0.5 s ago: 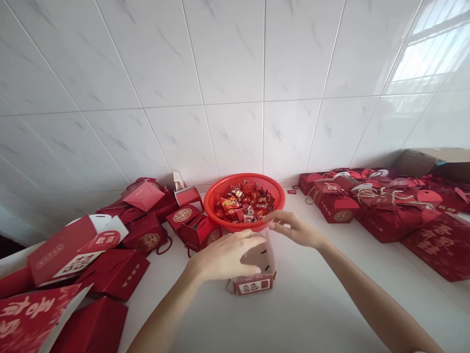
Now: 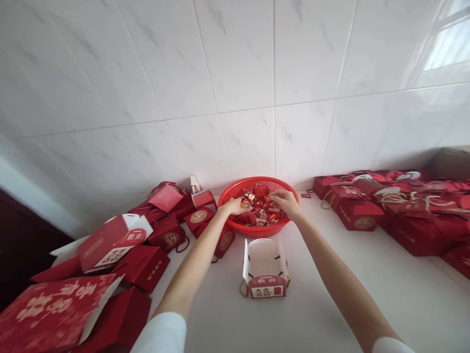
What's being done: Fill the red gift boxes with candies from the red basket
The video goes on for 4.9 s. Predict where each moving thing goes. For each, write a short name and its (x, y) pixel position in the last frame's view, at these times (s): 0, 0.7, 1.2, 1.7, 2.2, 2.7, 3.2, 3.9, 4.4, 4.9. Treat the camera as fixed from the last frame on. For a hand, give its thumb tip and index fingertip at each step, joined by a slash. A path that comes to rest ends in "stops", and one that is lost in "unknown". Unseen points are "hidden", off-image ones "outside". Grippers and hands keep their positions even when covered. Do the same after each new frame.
handful of red and gold wrapped candies: hidden (259, 197) (260, 195) (262, 194) (261, 195) (260, 194) (272, 194) stops
left hand: (252, 213)/(245, 205) (253, 206)/(257, 190) (259, 201)/(257, 185) (255, 192)/(254, 186) (255, 198)/(253, 185) (258, 198)/(251, 183) (247, 199)/(249, 196) (257, 220)/(250, 217) (258, 201)/(260, 195) (259, 185)/(256, 181)
right hand: (267, 195)/(269, 197) (270, 195)/(270, 195) (265, 198)/(267, 195) (267, 197)/(271, 196) (270, 190)/(274, 196) (267, 192)/(269, 195) (277, 185)/(282, 192) stops

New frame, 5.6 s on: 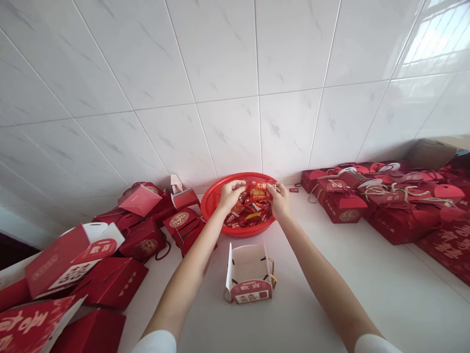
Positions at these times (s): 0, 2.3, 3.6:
handful of red and gold wrapped candies: (261, 192) (264, 192) (254, 210)
right hand: (266, 183)/(271, 188) (269, 182)/(273, 186) (253, 200)/(259, 200)

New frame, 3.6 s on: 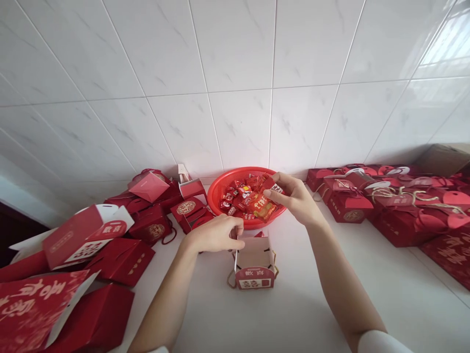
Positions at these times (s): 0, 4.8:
handful of red and gold wrapped candies: (264, 201) (255, 250)
left hand: (241, 245)/(235, 241) (246, 259)/(247, 243)
right hand: (264, 191)/(269, 192) (273, 237)/(271, 247)

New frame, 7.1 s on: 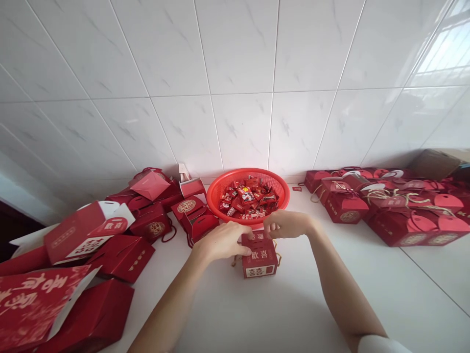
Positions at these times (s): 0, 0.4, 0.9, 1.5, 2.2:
red gift box with tan cord handles: (258, 255) (260, 255) (261, 256) (267, 251) (274, 251)
left hand: (251, 254)/(251, 244) (251, 255)/(249, 242) (253, 255)/(249, 244) (266, 223)/(265, 214) (281, 231)/(281, 217)
right hand: (270, 235)/(268, 241) (278, 250)/(274, 244) (271, 224)/(278, 229) (268, 222)/(272, 227) (273, 229)/(274, 232)

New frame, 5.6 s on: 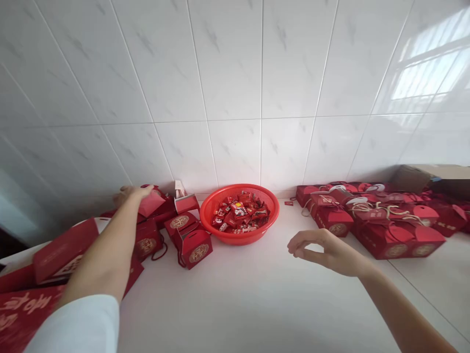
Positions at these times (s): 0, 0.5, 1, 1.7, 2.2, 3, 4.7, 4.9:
red gift box with red cord handles: hidden hidden (173, 163) (260, 226) (255, 252) (256, 275) (248, 272) (248, 272)
right hand: (294, 253)/(290, 255) (291, 257)/(289, 261) (273, 240)/(268, 238) (268, 200)/(278, 213) (255, 224)/(271, 238) (261, 257)/(252, 240) (250, 201)/(252, 204) (252, 202)/(253, 205)

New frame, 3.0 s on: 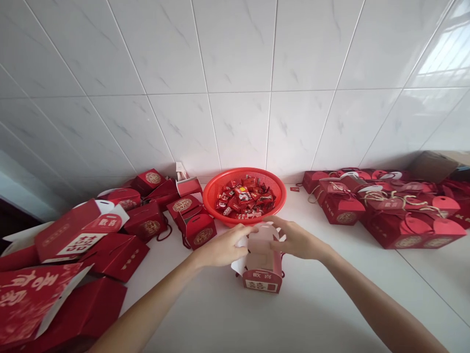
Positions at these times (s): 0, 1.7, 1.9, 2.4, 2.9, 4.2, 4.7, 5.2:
red gift box with red cord handles: (261, 261) (252, 258) stops
left hand: (244, 251)/(260, 228) (252, 221)/(259, 215) (251, 217)/(255, 216) (250, 196)/(257, 186) (253, 193)/(251, 183) (237, 208)/(236, 204) unknown
right hand: (267, 244)/(257, 227) (256, 187)/(258, 190) (257, 187)/(259, 190) (253, 191)/(254, 188) (261, 192)/(259, 185) (250, 200)/(251, 202) (258, 187)/(259, 188) (258, 188)/(258, 189)

